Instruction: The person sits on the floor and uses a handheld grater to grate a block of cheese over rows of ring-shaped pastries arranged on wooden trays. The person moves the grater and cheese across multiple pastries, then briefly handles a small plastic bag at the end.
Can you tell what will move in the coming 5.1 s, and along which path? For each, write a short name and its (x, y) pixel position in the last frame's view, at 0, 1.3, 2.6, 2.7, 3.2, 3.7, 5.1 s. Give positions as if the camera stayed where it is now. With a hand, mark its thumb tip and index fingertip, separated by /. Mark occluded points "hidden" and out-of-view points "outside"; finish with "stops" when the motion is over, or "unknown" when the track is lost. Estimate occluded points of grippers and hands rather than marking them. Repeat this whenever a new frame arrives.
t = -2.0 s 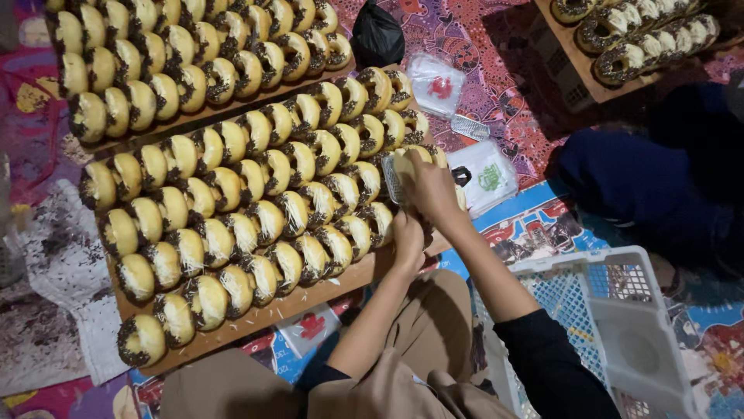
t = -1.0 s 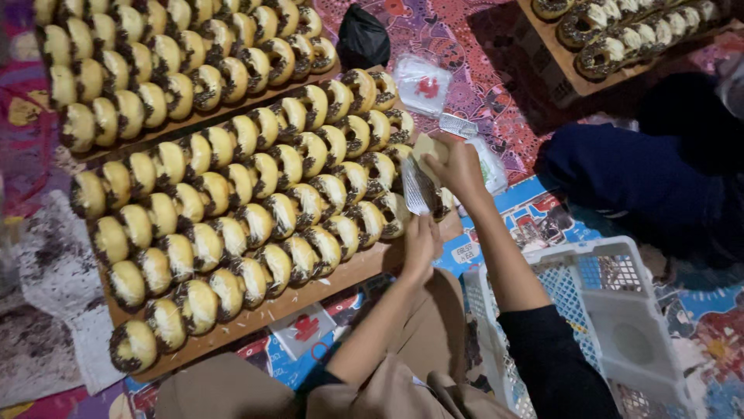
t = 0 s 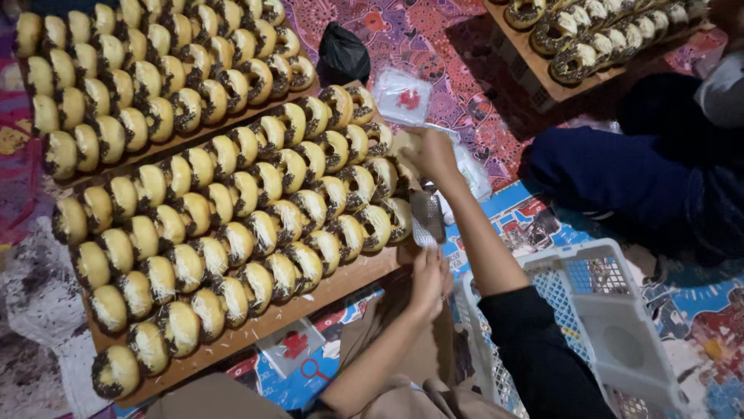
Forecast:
metal handheld grater: (427, 218) (313, 301) (17, 333) (29, 317) (75, 266) (83, 272) (105, 268)
large pale cheese block: (406, 149) (412, 181) (37, 281) (31, 286) (22, 274) (39, 265) (79, 239)
left hand: (431, 244)/(439, 260) (305, 352)/(307, 368) (43, 363)/(70, 369) (56, 344)/(82, 350) (106, 284)/(123, 284) (107, 284)/(123, 279) (140, 292)/(152, 300)
right hand: (404, 153)/(408, 133) (418, 170)/(412, 159) (67, 272)/(64, 236) (62, 274)/(53, 241) (55, 267)/(39, 242) (67, 259)/(56, 236) (99, 235)/(91, 217)

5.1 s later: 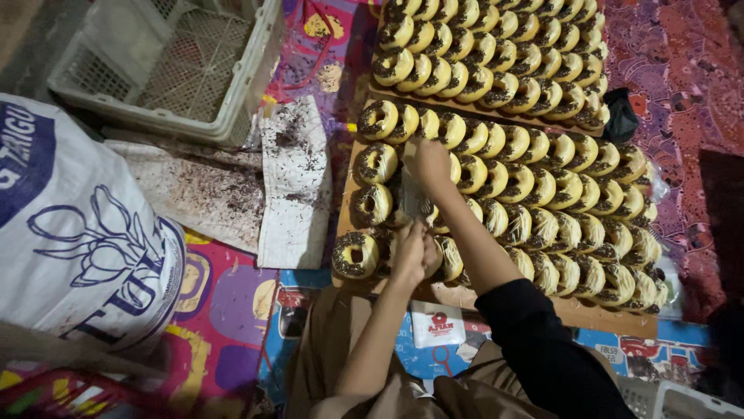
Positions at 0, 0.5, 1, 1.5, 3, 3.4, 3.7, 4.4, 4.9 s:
metal handheld grater: (410, 186) (429, 193) (430, 182) (426, 216) (524, 327) (508, 326) (488, 306) (445, 179) (446, 182)
large pale cheese block: (413, 155) (449, 162) (438, 173) (431, 166) (568, 335) (589, 343) (595, 328) stops
small pale cheese piece: hidden hidden hidden hidden (571, 393) (542, 375) (545, 366) (457, 173) (454, 179)
left hand: (418, 220)/(424, 232) (431, 221)/(436, 235) (435, 211)/(439, 203) (427, 244)/(432, 260) (566, 382)/(536, 367) (535, 364)/(530, 359) (501, 352)/(497, 350) (451, 208)/(459, 208) (453, 208)/(462, 215)
right hand: (409, 159)/(412, 142) (445, 163)/(454, 141) (439, 173)/(441, 152) (433, 165)/(438, 147) (598, 357)/(602, 344) (594, 365)/(623, 361) (533, 361)/(539, 350) (451, 176)/(456, 160) (462, 186)/(453, 180)

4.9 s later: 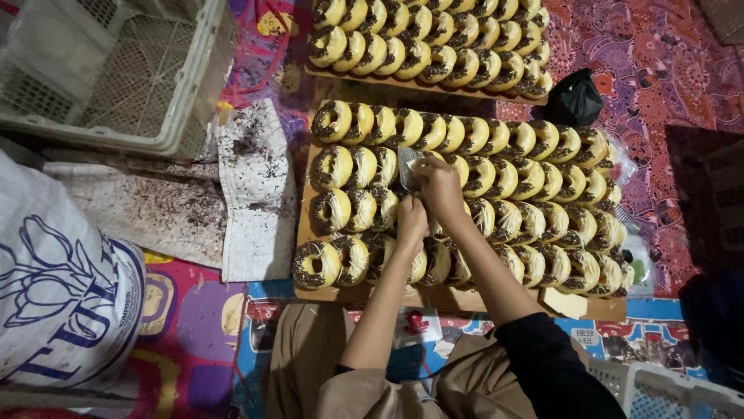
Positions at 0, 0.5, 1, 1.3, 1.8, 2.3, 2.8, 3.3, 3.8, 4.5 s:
metal handheld grater: (408, 169) (405, 174) (406, 204) (412, 185) (408, 183) (429, 216) (427, 180) (424, 183) (432, 215) (425, 182)
small pale cheese piece: (415, 165) (414, 166) (416, 151) (426, 163) (414, 169) (429, 152) (433, 166) (428, 166) (443, 162) (438, 177)
left hand: (417, 196)/(428, 201) (418, 201)/(427, 204) (412, 228)/(419, 241) (417, 212)/(425, 221) (419, 210)/(429, 211) (429, 243)/(439, 258) (436, 208)/(446, 213) (436, 209)/(446, 211) (436, 243)/(442, 257) (431, 209)/(441, 215)
right hand: (424, 172)/(414, 167) (420, 166)/(409, 160) (419, 153)/(417, 152) (429, 167)/(424, 162) (418, 171)/(414, 167) (435, 153)/(432, 154) (438, 179)/(435, 173) (436, 166)/(430, 162) (448, 153)/(446, 153) (430, 177)/(435, 174)

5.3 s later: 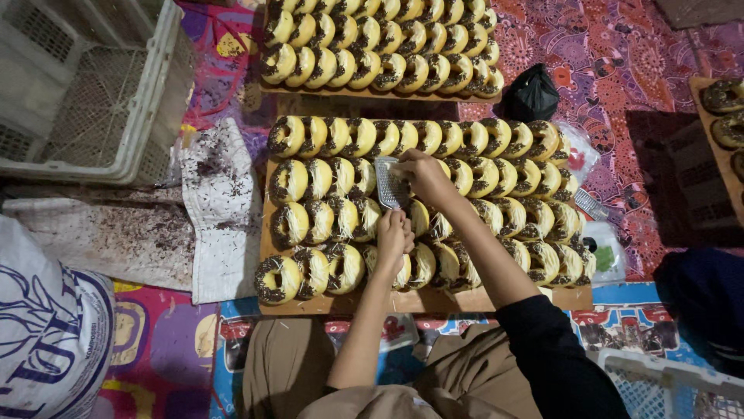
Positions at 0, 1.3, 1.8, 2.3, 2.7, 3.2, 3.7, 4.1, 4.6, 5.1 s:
metal handheld grater: (389, 183) (408, 185) (431, 205) (414, 187) (413, 185) (414, 188) (413, 186) (413, 186) (411, 185) (416, 187)
small pale cheese piece: (399, 170) (414, 168) (434, 188) (415, 173) (423, 174) hidden hidden hidden (415, 182) hidden
left hand: (398, 209)/(403, 223) (410, 214)/(418, 228) (432, 230)/(439, 244) (421, 214)/(427, 227) stops
right hand: (403, 174)/(392, 167) (420, 174)/(408, 165) (437, 189)/(432, 181) (414, 176)/(419, 168) (421, 174)/(416, 166) (417, 180)/(414, 175) (417, 176)/(413, 171) (420, 173)/(409, 161) (416, 176)/(413, 172) (416, 172)/(413, 168)

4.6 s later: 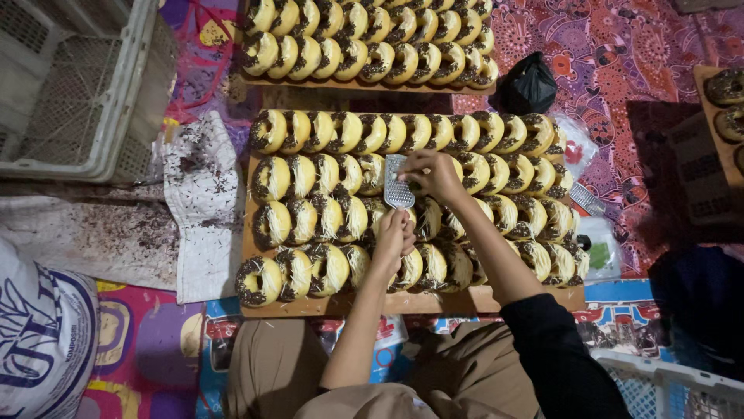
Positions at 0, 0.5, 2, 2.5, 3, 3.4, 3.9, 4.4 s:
metal handheld grater: (398, 180) (403, 183) (403, 179) (405, 196) (405, 194) (403, 183) stops
right hand: (403, 171)/(401, 167) (404, 167)/(401, 163) (404, 165)/(401, 159) (367, 161)/(366, 156) (376, 162)/(372, 162) (408, 163)/(404, 155) (412, 171)/(408, 166) (414, 170)/(406, 166)

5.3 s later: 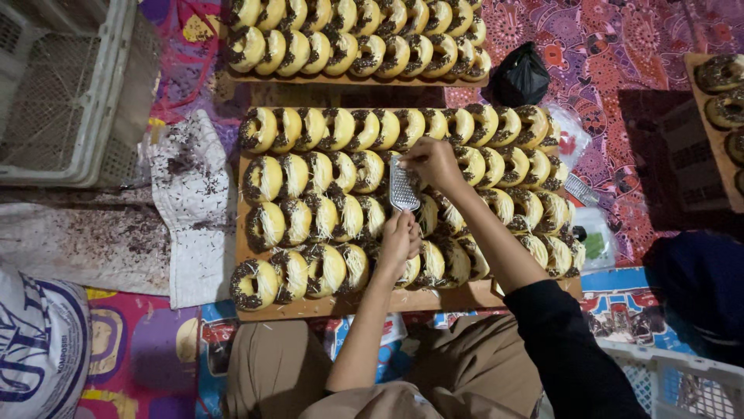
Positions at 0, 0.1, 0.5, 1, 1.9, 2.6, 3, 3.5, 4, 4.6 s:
metal handheld grater: (403, 183) (404, 182) (403, 179) (408, 173) (405, 174) (397, 183) (399, 186) (398, 185) (398, 186) (445, 183)
left hand: (404, 208)/(412, 225) (405, 208)/(412, 225) (405, 207)/(411, 223) (406, 204)/(416, 222) (405, 205)/(415, 221) (400, 210)/(407, 225) (401, 211)/(406, 226) (401, 212)/(405, 228) (399, 212)/(404, 228) (447, 213)/(453, 228)
right hand: (405, 165)/(404, 161) (405, 165)/(404, 161) (402, 162)/(402, 161) (368, 174)/(366, 165) (376, 168)/(370, 169) (412, 149)/(404, 142) (401, 174)/(399, 170) (405, 164)/(404, 161) (400, 173)/(396, 168) (449, 166)/(447, 161)

